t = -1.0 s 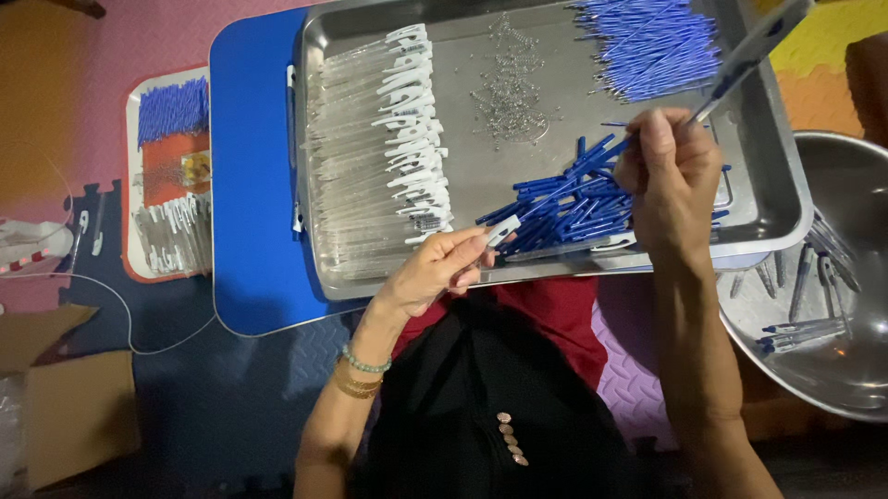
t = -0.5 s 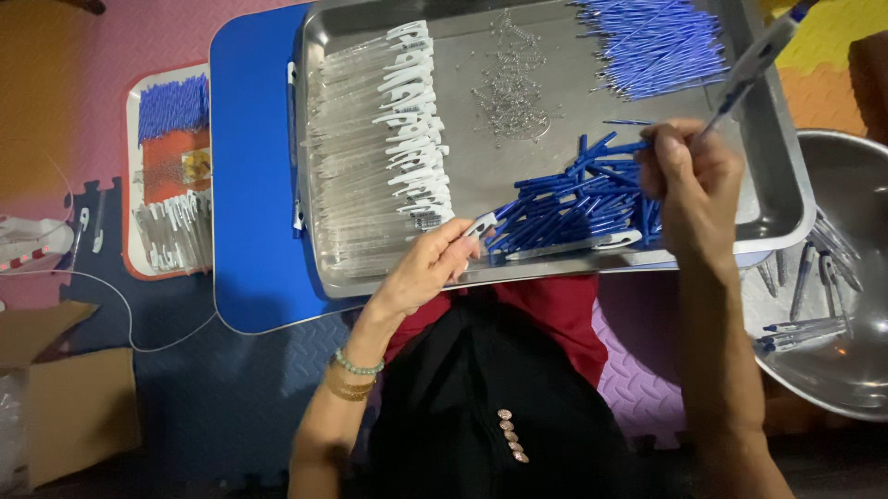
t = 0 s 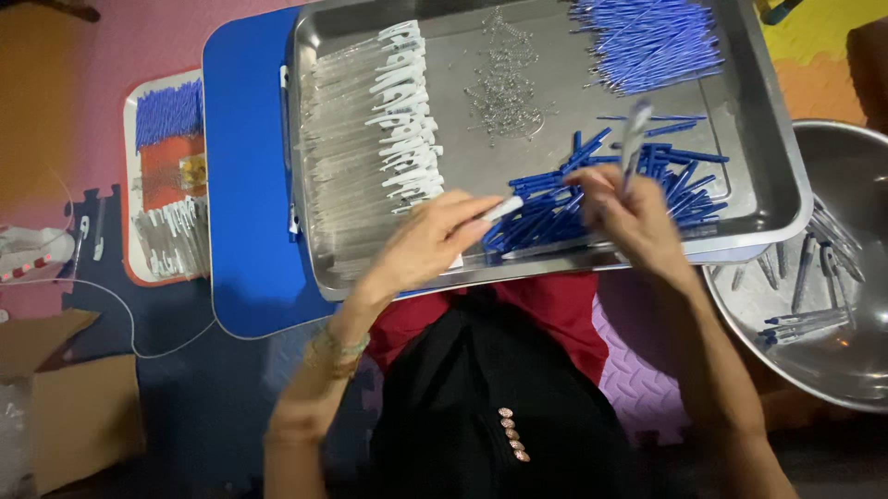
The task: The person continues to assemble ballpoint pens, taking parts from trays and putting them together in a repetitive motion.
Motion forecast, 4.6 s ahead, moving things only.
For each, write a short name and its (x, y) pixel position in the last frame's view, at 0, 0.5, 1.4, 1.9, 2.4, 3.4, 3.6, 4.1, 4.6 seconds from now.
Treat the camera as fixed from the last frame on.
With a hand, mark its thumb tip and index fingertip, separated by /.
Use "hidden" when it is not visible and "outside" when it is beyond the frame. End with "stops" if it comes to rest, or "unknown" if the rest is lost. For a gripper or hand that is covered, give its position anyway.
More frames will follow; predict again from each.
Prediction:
assembled pen with white clip and blue button: (631, 150) (603, 126) (663, 105) (641, 115) (691, 47) (613, 90) (632, 72) (739, 62) (537, 373)
clear pen barrel with white clip: (486, 216) (489, 189) (453, 156) (486, 163) (491, 102) (382, 129) (351, 146) hidden hidden
thin blue ink refill: (652, 118) (652, 118) (652, 118) (652, 118) (652, 118) (644, 96) hidden hidden hidden
left hand: (485, 223)/(500, 200) (488, 182)/(476, 190) (446, 160)/(465, 151) (506, 179)/(498, 179) (485, 109)/(491, 103) (390, 145)/(386, 111) (363, 155)/(360, 126) (392, 179)/(385, 140) (450, 195)/(417, 143)
right hand: (582, 181)/(570, 182) (546, 168)/(520, 176) (604, 157)/(595, 166) (611, 152)/(606, 169) (704, 66)/(706, 44) (642, 100)/(642, 92) (641, 89)/(650, 102) (677, 86)/(646, 116) (478, 306)/(480, 266)

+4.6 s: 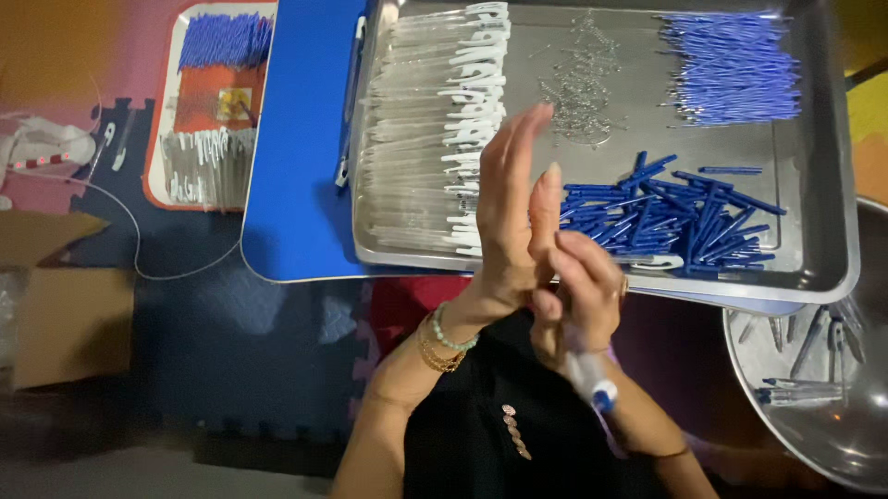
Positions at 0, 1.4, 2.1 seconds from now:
assembled pen with white clip and blue button: (588, 371) (630, 300) (481, 275)
left hand: (548, 174)/(535, 113) (346, 119)/(333, 71) (344, 141)/(347, 96)
right hand: (539, 293)/(548, 254) (601, 280)/(583, 272) (513, 278)/(504, 255)

